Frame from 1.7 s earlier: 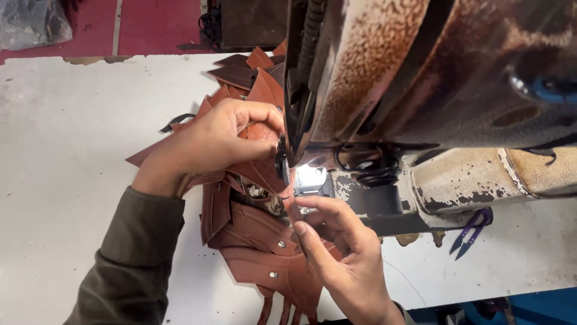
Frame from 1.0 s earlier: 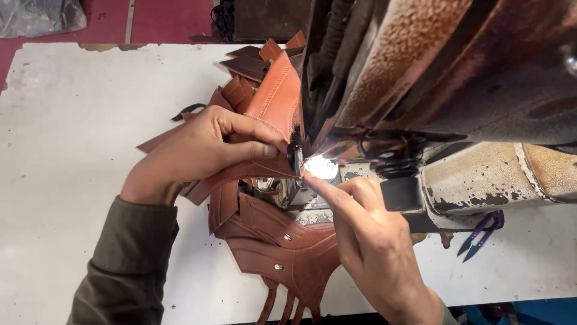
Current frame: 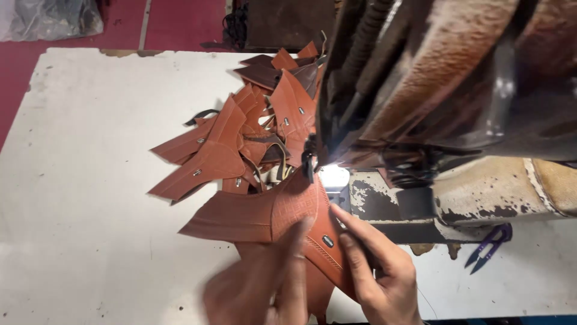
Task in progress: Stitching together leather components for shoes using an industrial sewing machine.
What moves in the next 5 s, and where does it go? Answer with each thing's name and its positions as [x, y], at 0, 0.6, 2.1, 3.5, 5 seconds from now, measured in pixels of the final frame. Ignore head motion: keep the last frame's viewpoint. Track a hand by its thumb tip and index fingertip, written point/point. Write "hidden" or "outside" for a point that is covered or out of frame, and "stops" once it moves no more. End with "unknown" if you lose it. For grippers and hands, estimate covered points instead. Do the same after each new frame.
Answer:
brown leather shoe upper: [288, 215] [314, 186] [298, 183] [301, 149] [241, 114]
left hand: [300, 241]/[307, 209] [281, 170]/[295, 160] [294, 203]/[291, 174] [288, 183]/[295, 165] [214, 136]/[220, 112]
right hand: [344, 241]/[340, 210] [320, 233]/[337, 175] [322, 224]/[326, 177] [384, 231]/[384, 216] unknown

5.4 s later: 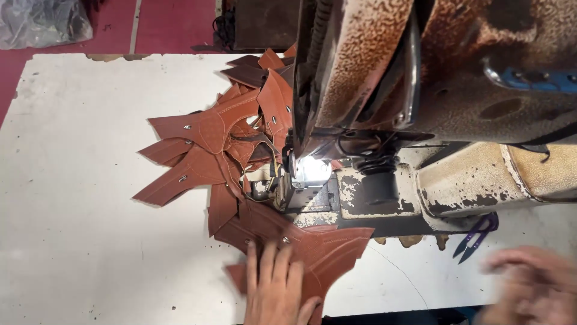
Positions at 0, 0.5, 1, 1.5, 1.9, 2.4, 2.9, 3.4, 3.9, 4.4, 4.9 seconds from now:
brown leather shoe upper: [302, 264] [256, 175] [254, 154] [260, 146] [261, 127] [243, 161] [248, 192] [267, 204] [272, 186] [268, 150] [268, 174]
left hand: [315, 295]/[298, 258] [262, 192]/[237, 144] [280, 150]/[282, 139] [274, 141]/[280, 137] [268, 134]/[278, 133] [254, 174]/[269, 160] [270, 195]/[272, 176] [267, 181]/[263, 157] [258, 169]/[267, 152] [260, 149]/[264, 139] [269, 194]/[269, 163]
right hand: [451, 301]/[477, 267] [313, 208]/[329, 165] [294, 214]/[313, 175] [292, 212]/[301, 191] [307, 191]/[296, 162] [328, 189]/[296, 158] [345, 204]/[307, 160] [308, 237]/[309, 199] [286, 229]/[303, 171] [313, 190]/[302, 172] [304, 212]/[314, 175]

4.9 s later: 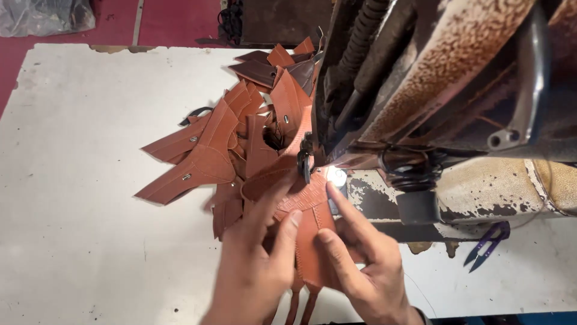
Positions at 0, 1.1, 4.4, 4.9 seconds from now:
brown leather shoe upper: [298, 194] [287, 175] [250, 170] [250, 170]
brown leather shoe upper: [311, 284] [311, 284] [315, 298] [336, 288]
left hand: [290, 211]/[291, 174] [284, 186]/[295, 160] outside/[343, 284] outside/[357, 280]
right hand: [328, 231]/[340, 188] [374, 179]/[374, 175] unknown

